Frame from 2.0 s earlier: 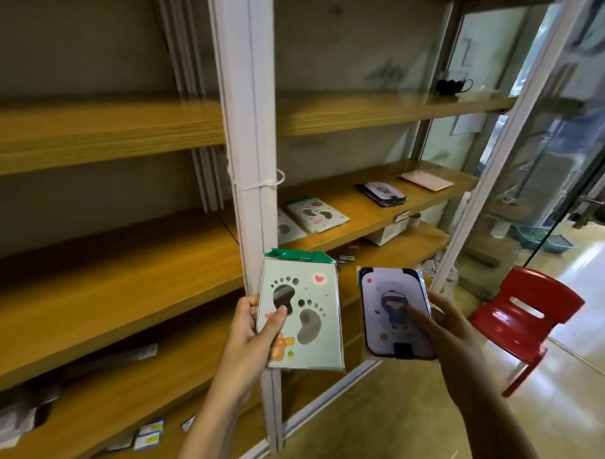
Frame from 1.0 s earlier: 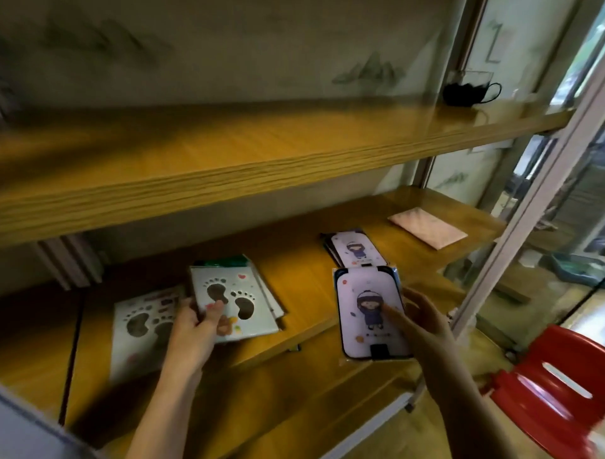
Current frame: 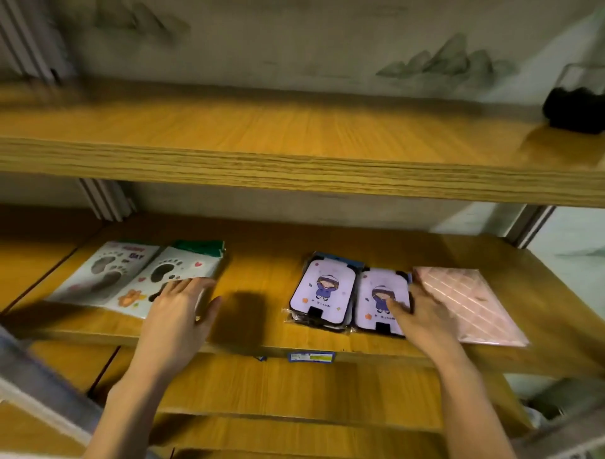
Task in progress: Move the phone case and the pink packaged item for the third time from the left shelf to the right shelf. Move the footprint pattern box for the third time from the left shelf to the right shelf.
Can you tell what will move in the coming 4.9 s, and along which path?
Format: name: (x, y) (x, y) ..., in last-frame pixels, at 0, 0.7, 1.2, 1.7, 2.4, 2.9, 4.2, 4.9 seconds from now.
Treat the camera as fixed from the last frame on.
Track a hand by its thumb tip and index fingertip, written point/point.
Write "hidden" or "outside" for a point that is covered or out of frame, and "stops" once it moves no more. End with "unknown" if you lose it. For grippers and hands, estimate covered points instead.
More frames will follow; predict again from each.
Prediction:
purple cartoon phone case: (383, 301) hidden hidden hidden hidden hidden hidden (370, 302)
left hand: (222, 297)/(217, 277) outside outside outside outside outside outside outside
right hand: (386, 296)/(399, 287) (109, 324)/(104, 292) outside outside outside outside outside outside

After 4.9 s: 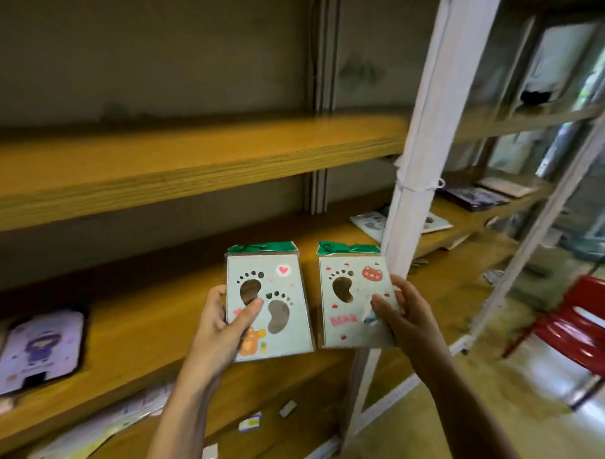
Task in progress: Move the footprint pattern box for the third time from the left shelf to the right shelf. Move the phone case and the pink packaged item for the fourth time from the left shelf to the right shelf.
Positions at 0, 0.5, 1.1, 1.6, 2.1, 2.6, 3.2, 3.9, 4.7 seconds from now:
footprint pattern box with heart: (268, 302) (447, 289) (436, 221) (397, 216) (381, 229) stops
footprint pattern box with BEAR print: (356, 296) (533, 293) (510, 235) (435, 214) (411, 220) (423, 215) stops
left hand: (261, 302)/(249, 286) (459, 283)/(437, 270) (449, 212)/(425, 202) (408, 205)/(392, 200) (394, 215)/(379, 218) (430, 217)/(410, 212) (442, 288)/(423, 289) outside outside
right hand: (374, 296)/(374, 275) (571, 297)/(563, 275) (533, 226)/(531, 216) (456, 203)/(451, 194) (436, 206)/(427, 194) (456, 206)/(437, 192) (462, 277)/(438, 279) (326, 410)/(279, 402) (72, 369)/(77, 326)

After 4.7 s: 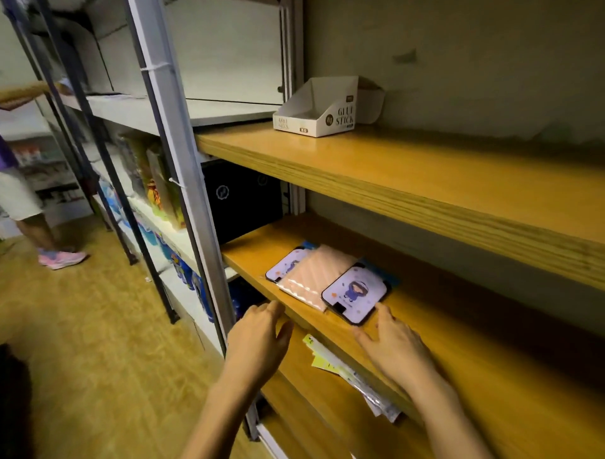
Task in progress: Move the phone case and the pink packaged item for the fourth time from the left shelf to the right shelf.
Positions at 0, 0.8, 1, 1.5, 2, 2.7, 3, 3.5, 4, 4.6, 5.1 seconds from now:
purple cartoon phone case: (356, 292) (354, 289) (351, 289) (359, 300) (488, 414) hidden hidden hidden hidden hidden hidden
pink quilted packaged item: (317, 275) (321, 274) (313, 268) (292, 244) (379, 310) hidden hidden hidden hidden hidden hidden
left hand: (296, 310)/(291, 298) (324, 272)/(308, 246) (313, 267)/(303, 242) (288, 241)/(284, 232) (367, 299)/(377, 276) unknown
right hand: (353, 323)/(376, 297) (327, 278)/(384, 280) (322, 287)/(383, 286) (346, 295)/(387, 309) (490, 413)/(528, 437) unknown

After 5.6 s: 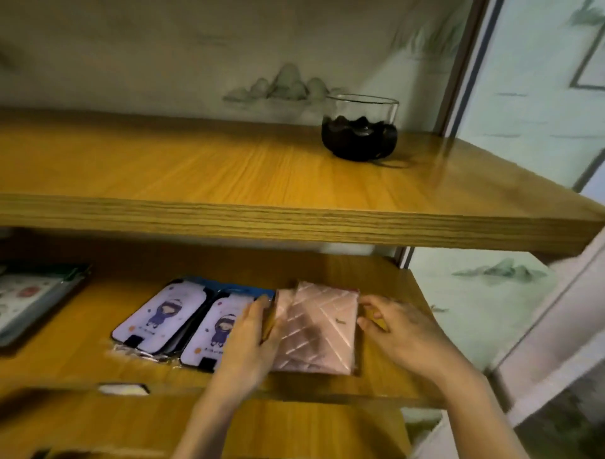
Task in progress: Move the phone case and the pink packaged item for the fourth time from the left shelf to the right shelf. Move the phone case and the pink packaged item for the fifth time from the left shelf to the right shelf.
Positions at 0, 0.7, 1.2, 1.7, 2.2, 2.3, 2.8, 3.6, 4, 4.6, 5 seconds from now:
left hand: (289, 314)/(277, 292) outside outside unknown
right hand: (353, 312)/(348, 288) (90, 429)/(75, 390) outside outside outside outside outside outside outside outside outside

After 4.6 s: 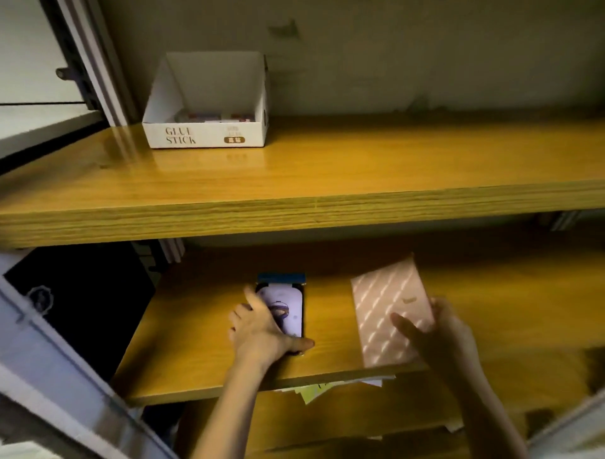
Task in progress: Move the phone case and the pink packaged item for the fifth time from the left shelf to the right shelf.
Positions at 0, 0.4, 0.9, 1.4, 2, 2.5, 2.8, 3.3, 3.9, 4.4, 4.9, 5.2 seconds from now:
pink quilted packaged item: (392, 312) (437, 341) outside outside outside outside outside outside outside outside outside outside
purple cartoon phone case: (282, 310) (300, 311) (505, 341) outside outside outside outside outside outside outside stops
left hand: (311, 342)/(248, 287) (306, 314)/(287, 303) (526, 353)/(504, 335) outside outside outside outside outside outside outside outside outside
right hand: (396, 314)/(417, 299) (447, 350)/(465, 338) outside outside outside outside outside outside outside outside outside outside

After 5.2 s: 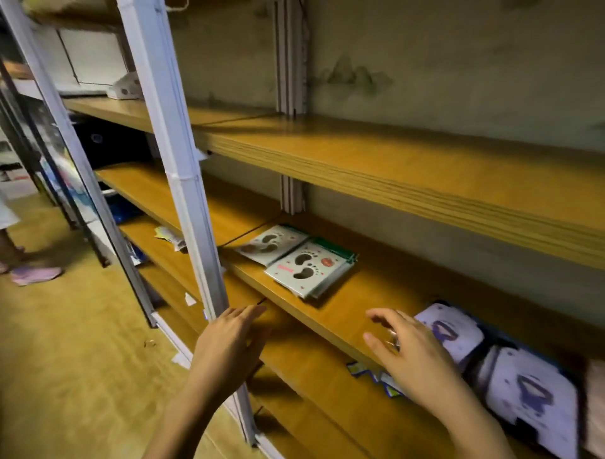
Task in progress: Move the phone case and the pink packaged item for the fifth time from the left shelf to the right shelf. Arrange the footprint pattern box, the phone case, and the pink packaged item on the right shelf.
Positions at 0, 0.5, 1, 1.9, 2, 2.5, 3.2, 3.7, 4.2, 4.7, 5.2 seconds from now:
footprint pattern box with heart: hidden hidden hidden (335, 287) (335, 287) (335, 287) (335, 287) (327, 280) (325, 269) (317, 270) (308, 256)
footprint pattern box with BEAR print: (310, 266) (310, 266) (312, 272) (281, 233) (275, 235) (271, 243) stops
left hand: (274, 323)/(272, 299) (255, 271)/(260, 263) (306, 255)/(304, 245) (268, 221)/(276, 206) (263, 220)/(269, 208) (264, 230)/(265, 223) (262, 237)/(268, 225) (312, 256)/(318, 239) (311, 254)/(318, 237) (309, 258)/(316, 244) (338, 263)/(352, 248)
right hand: (361, 326)/(361, 301) (300, 291)/(312, 279) (314, 268)/(339, 261) (280, 231)/(297, 214) (273, 231)/(295, 219) (266, 238)/(293, 230) (266, 243)/(288, 233) (329, 286)/(357, 281) (332, 272)/(367, 263) (319, 272)/(358, 262) (359, 287)/(374, 275)

